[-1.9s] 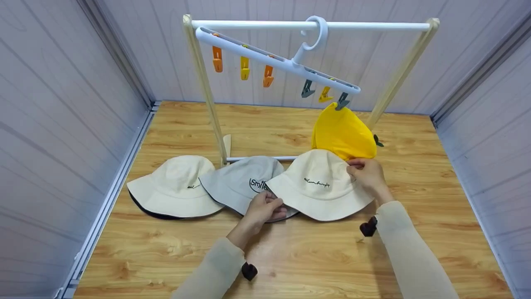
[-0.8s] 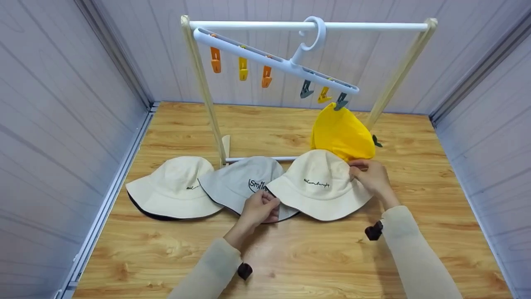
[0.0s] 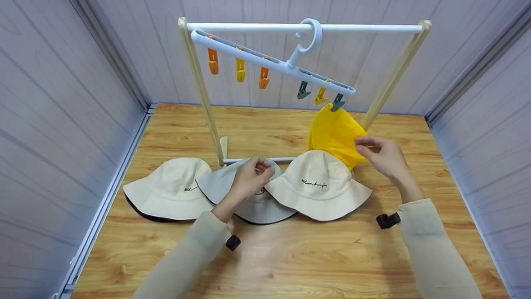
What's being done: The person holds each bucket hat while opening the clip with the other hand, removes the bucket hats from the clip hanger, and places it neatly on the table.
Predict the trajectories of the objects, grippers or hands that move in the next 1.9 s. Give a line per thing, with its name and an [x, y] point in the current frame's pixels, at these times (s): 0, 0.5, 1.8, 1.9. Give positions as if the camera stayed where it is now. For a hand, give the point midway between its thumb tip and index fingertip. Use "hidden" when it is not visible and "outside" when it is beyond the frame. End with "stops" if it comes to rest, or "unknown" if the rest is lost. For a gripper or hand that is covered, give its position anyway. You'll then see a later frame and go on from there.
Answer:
left hand: [269, 167] [275, 143] [315, 114] [317, 113]
right hand: [354, 143] [359, 125] [361, 114] [360, 114]

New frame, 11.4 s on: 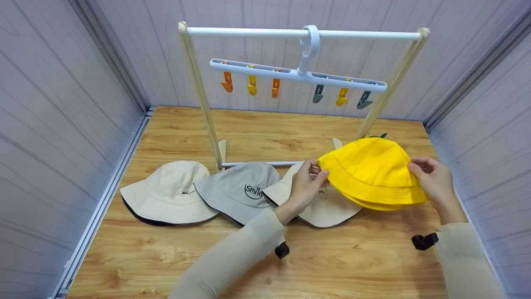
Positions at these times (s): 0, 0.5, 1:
yellow bucket hat: [373, 173] [381, 185] [383, 186]
left hand: [324, 167] [334, 185] [338, 190]

